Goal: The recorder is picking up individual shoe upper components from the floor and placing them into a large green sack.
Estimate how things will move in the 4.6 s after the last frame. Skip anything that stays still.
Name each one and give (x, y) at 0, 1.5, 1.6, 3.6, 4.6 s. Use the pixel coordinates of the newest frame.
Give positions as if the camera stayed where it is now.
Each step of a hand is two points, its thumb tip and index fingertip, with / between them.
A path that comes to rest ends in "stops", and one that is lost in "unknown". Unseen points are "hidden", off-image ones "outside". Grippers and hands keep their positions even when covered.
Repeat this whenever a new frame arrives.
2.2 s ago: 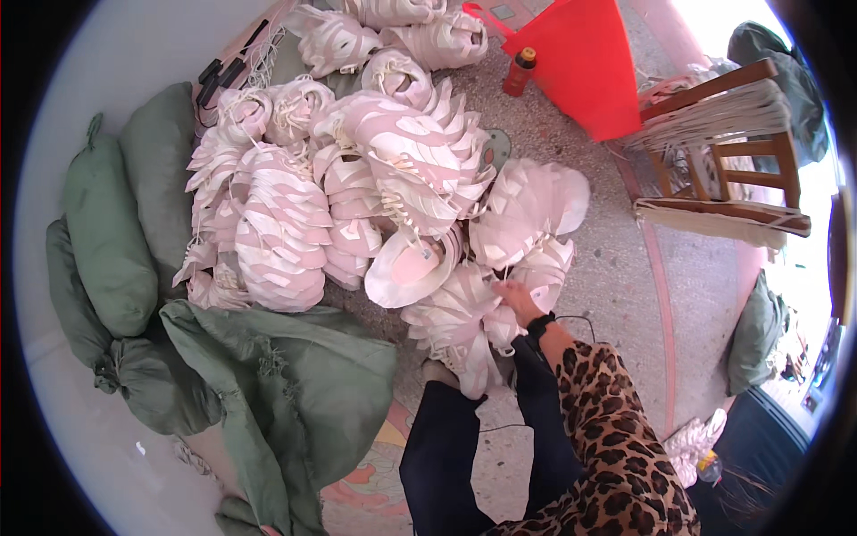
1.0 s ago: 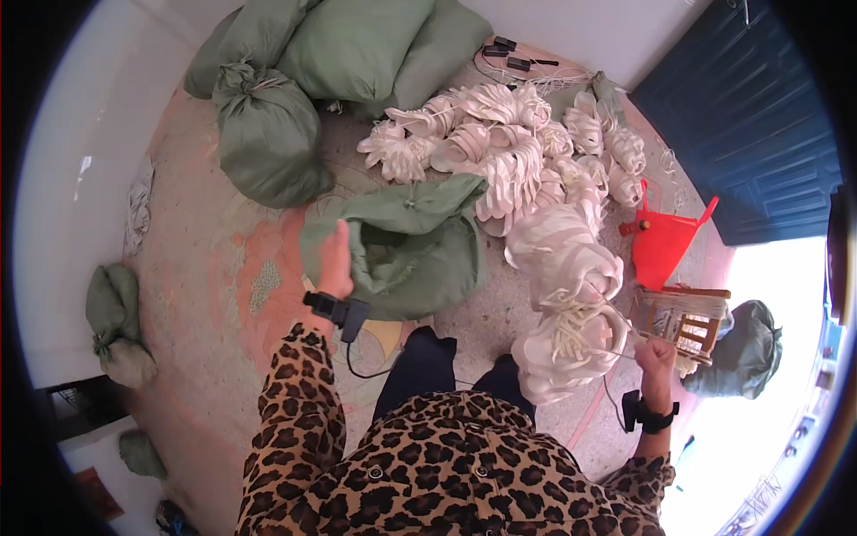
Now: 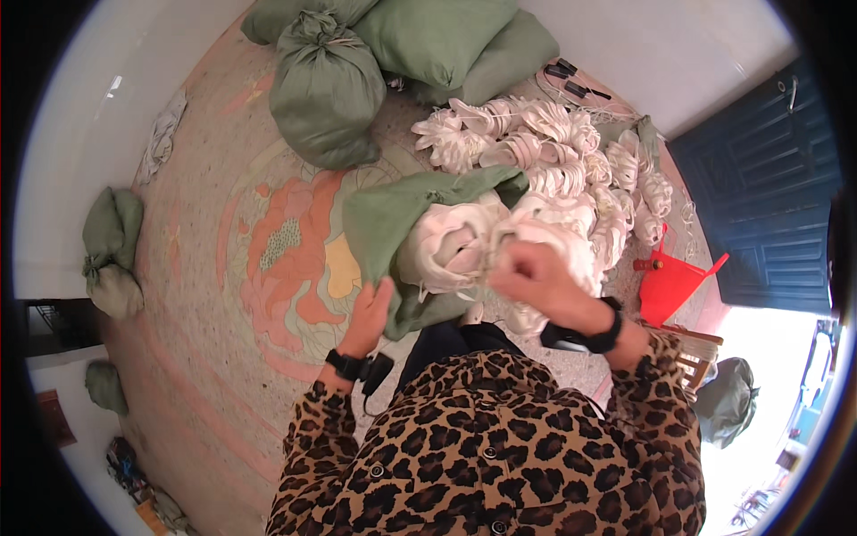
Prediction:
green woven sack: (395, 228) (438, 206) (433, 206) (458, 167) (498, 171)
tied bunch of pink shoe uppers: (498, 255) (436, 285) (432, 285) (460, 181) hidden
left hand: (391, 287)/(395, 292) (352, 285)/(350, 292) (346, 290)/(344, 297) (288, 165)/(307, 165) (404, 128)/(390, 151)
right hand: (491, 282)/(508, 290) (502, 243)/(498, 224) (509, 247)/(504, 229) (581, 161)/(571, 158) (549, 223)/(550, 228)

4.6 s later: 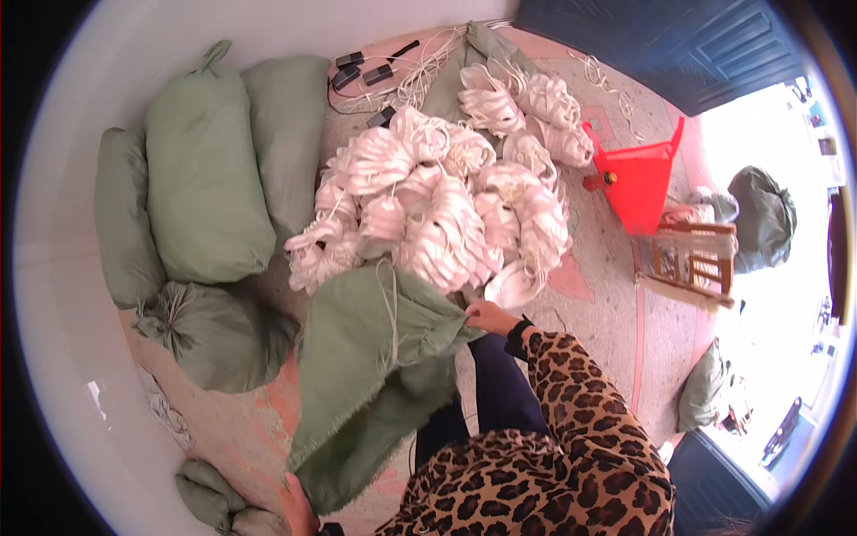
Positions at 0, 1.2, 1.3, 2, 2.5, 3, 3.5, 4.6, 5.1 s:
green woven sack: (375, 368) (375, 341) (374, 340) (334, 408) (339, 430) (359, 429) (355, 386) (368, 419) (358, 419)
tied bunch of pink shoe uppers: (422, 214) (398, 184) (400, 183) (357, 444) (459, 478) (643, 366) (686, 278) (598, 409) outside
left hand: (289, 476)/(301, 476) (343, 473)/(335, 470) (343, 471)/(335, 469) (292, 464)/(299, 450) (309, 437)/(335, 419) (321, 431)/(331, 420) (260, 412)/(241, 400) (301, 400)/(322, 384) (308, 380)/(328, 363)
right hand: (468, 321)/(473, 317) (409, 203)/(422, 206) (409, 205)/(421, 208) (525, 418)/(534, 431) (654, 468)/(659, 483) unknown

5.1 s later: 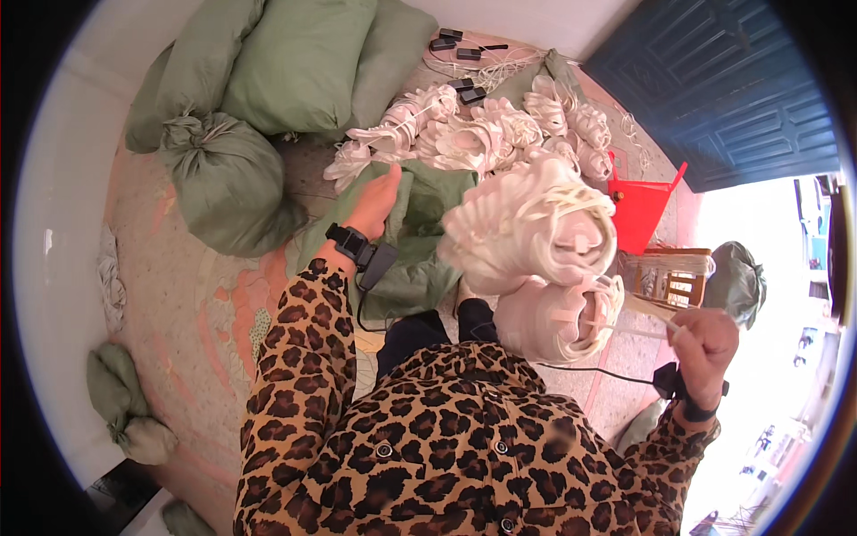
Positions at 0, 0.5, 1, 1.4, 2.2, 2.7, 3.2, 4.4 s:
green woven sack: (402, 241) (361, 223) (302, 258) (303, 279) (346, 298) (320, 284) (321, 260) (324, 238)
tied bunch of pink shoe uppers: (542, 261) (444, 295) (374, 261) (362, 237) (404, 243) (393, 261) (401, 256) (400, 295)
left hand: (394, 167)/(401, 179) (389, 212)/(390, 226) (319, 299)/(321, 297) (279, 308)/(287, 304) (332, 324)/(342, 322) (303, 234)/(316, 240) (382, 322)/(380, 305) (348, 348)/(345, 347)
right hand: (681, 331)/(689, 353) (573, 334)/(595, 355) (549, 151)/(570, 206) (494, 35)/(533, 86) (481, 140)/(519, 165) (473, 283)/(517, 267) (373, 341)/(388, 332) (372, 261)/(366, 262)

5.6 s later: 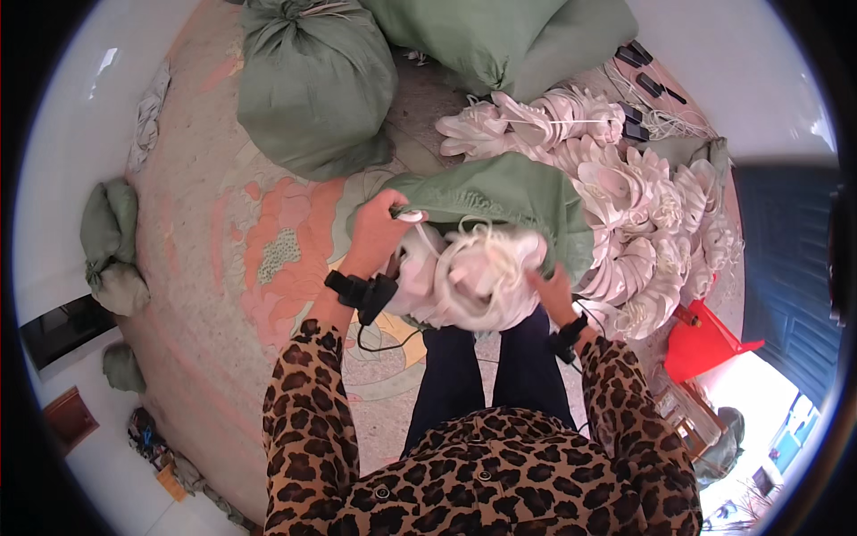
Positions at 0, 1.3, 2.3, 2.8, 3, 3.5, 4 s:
green woven sack: (495, 201) (459, 215) (433, 256) (476, 232) (474, 220) (477, 220) (501, 260)
tied bunch of pink shoe uppers: (466, 279) (468, 243) (487, 303) (502, 273) (515, 266) (524, 282) (472, 328)
left hand: (415, 221)/(400, 210) (412, 269)/(408, 273) (357, 382)/(357, 380) (418, 290)/(394, 279) (405, 292)/(403, 296) (432, 364)/(423, 358) (346, 380)/(356, 366)
right hand: (523, 279)/(540, 264) (562, 268)/(565, 274) (587, 251)/(586, 251) (577, 288)/(586, 276) (607, 260)/(610, 246) (596, 261)/(602, 253) (498, 299)/(501, 281)

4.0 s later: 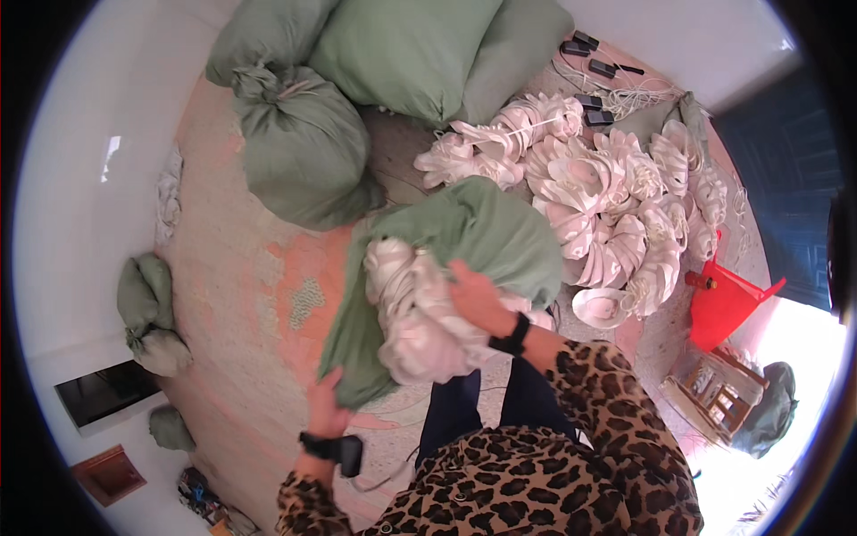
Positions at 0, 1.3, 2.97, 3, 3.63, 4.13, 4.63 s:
green woven sack: (449, 255) (451, 319) (291, 498) (330, 442) (482, 394) outside (429, 343)
tied bunch of pink shoe uppers: (435, 315) hidden (245, 443) (282, 397) hidden hidden (440, 343)
left hand: (341, 370)/(350, 361) (310, 405)/(298, 376) (127, 354)/(110, 334) (147, 341)/(128, 326) (244, 347)/(261, 339) (164, 436)/(167, 416) (264, 372)/(255, 362)
right hand: (453, 287)/(452, 272) (601, 330)/(622, 310) unknown

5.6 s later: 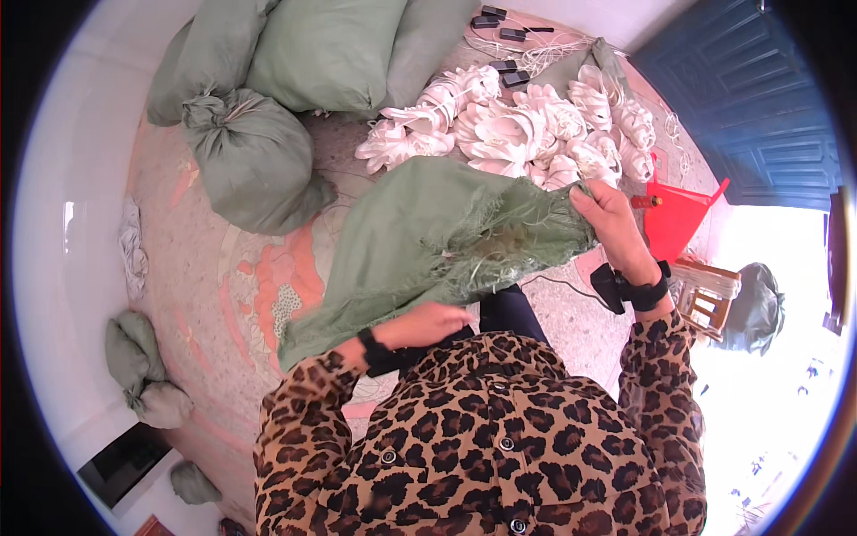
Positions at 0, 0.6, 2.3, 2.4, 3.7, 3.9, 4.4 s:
green woven sack: (435, 248) (467, 243) (443, 224) (443, 225) (417, 251) (388, 251) (408, 250)
tied bunch of pink shoe uppers: hidden (427, 253) (414, 234) stops
left hand: (451, 325)/(458, 312) (410, 218)/(406, 220) (376, 151)/(383, 165) (378, 150)/(384, 164) (341, 202)/(342, 192) (262, 206)/(269, 205) (377, 307)/(377, 304)
right hand: (574, 195)/(572, 210) (593, 196)/(599, 192) (432, 234)/(445, 210) (433, 232)/(449, 206) unknown

